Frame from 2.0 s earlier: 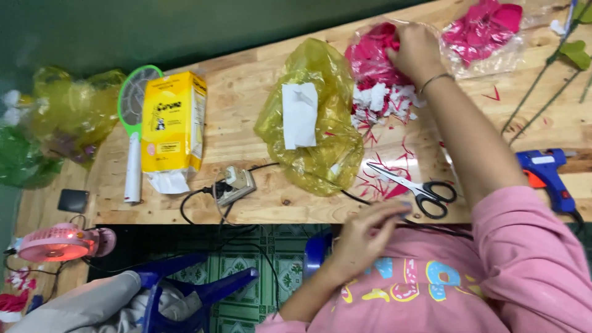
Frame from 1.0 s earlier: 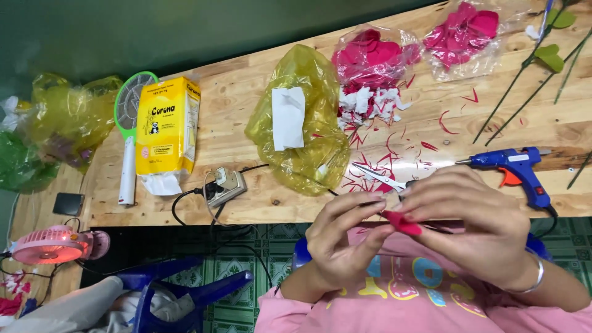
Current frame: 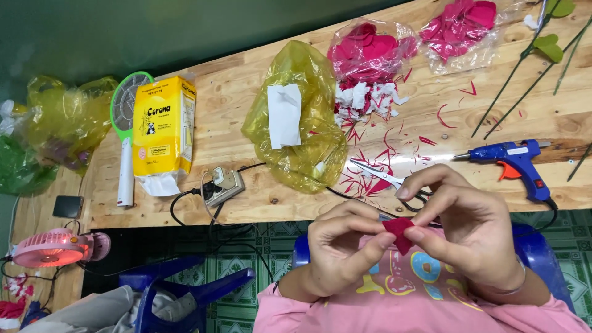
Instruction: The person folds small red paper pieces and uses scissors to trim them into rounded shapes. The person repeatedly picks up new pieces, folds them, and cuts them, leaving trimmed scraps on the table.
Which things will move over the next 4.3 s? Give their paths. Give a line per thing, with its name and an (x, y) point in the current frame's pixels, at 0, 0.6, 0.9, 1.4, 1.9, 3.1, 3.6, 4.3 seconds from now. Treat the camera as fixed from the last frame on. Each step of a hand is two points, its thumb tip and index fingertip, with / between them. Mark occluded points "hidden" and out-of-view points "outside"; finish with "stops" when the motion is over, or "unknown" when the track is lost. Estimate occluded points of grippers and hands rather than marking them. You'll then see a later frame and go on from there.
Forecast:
red paper petal piece: (401, 232) (418, 225) (420, 223) (421, 216) (418, 239) (444, 238) (443, 236) (411, 223)
blue-grey petal template: (385, 217) (390, 235) (391, 236) (406, 220) (392, 264) (412, 230) (412, 226) (413, 213)
left hand: (391, 236)/(384, 232) (412, 239)/(406, 233) (413, 236)/(408, 232) (413, 235)/(407, 234) (405, 252)/(406, 252) (423, 248)/(417, 236) (422, 243)/(415, 233) (421, 227)/(416, 220)
right hand: (408, 231)/(415, 228) (419, 209)/(433, 215) (421, 202)/(436, 209) (431, 198)/(436, 197) (428, 244)/(410, 238) (441, 251)/(441, 236) (439, 248)/(444, 239) (415, 229)/(423, 232)

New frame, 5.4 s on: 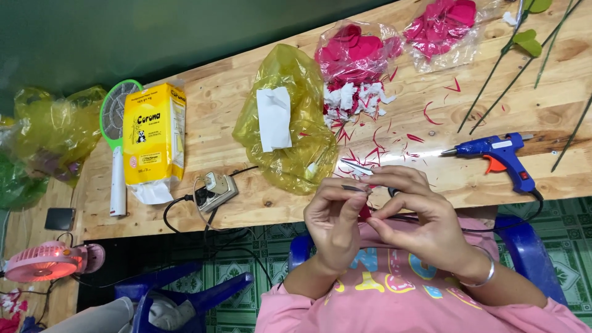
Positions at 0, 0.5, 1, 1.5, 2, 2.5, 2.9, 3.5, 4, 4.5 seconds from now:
red paper petal piece: (365, 213) (373, 250) (376, 253) (378, 257) (394, 223) (392, 222) (395, 218) (410, 221) (428, 208) (432, 213)
blue-grey petal template: (352, 189) (381, 224) (414, 214) (397, 287) (387, 247) (406, 242) (407, 251) (416, 226) (422, 217) (426, 220)
left hand: (360, 195)/(358, 200) (381, 232)/(377, 231) (408, 234)/(408, 227) (360, 253)/(369, 254) (389, 237)/(377, 214) (378, 223)/(371, 215) (391, 221)/(380, 200) (411, 239)/(406, 215) (396, 232)/(393, 220) (393, 235)/(395, 225)
right hand: (370, 221)/(375, 222) (417, 219)/(403, 195) (438, 208)/(437, 204) (391, 259)/(390, 255) (407, 241)/(406, 234) (423, 242)/(418, 230) (424, 252)/(424, 243) (427, 226)/(435, 215) (440, 209)/(447, 206) (441, 217)/(454, 210)

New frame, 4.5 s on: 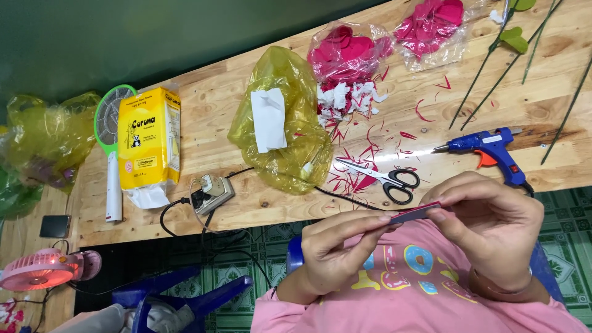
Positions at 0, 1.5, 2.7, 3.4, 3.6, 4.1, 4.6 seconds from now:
red paper petal piece: (418, 207) (411, 216) (410, 218) (409, 216) (409, 216) (405, 217) (402, 219)
blue-grey petal template: (413, 215) (398, 229) (397, 232) stops
left hand: (382, 230)/(383, 220) (392, 231)/(395, 222) (390, 235)/(394, 223) (390, 234)/(393, 222) (388, 235)/(392, 224) stops
right hand: (428, 210)/(439, 204) (410, 246)/(412, 218) (411, 232)/(421, 223) (410, 231)/(419, 221) (409, 230)/(418, 222) (405, 231)/(419, 230) (407, 234)/(414, 229)

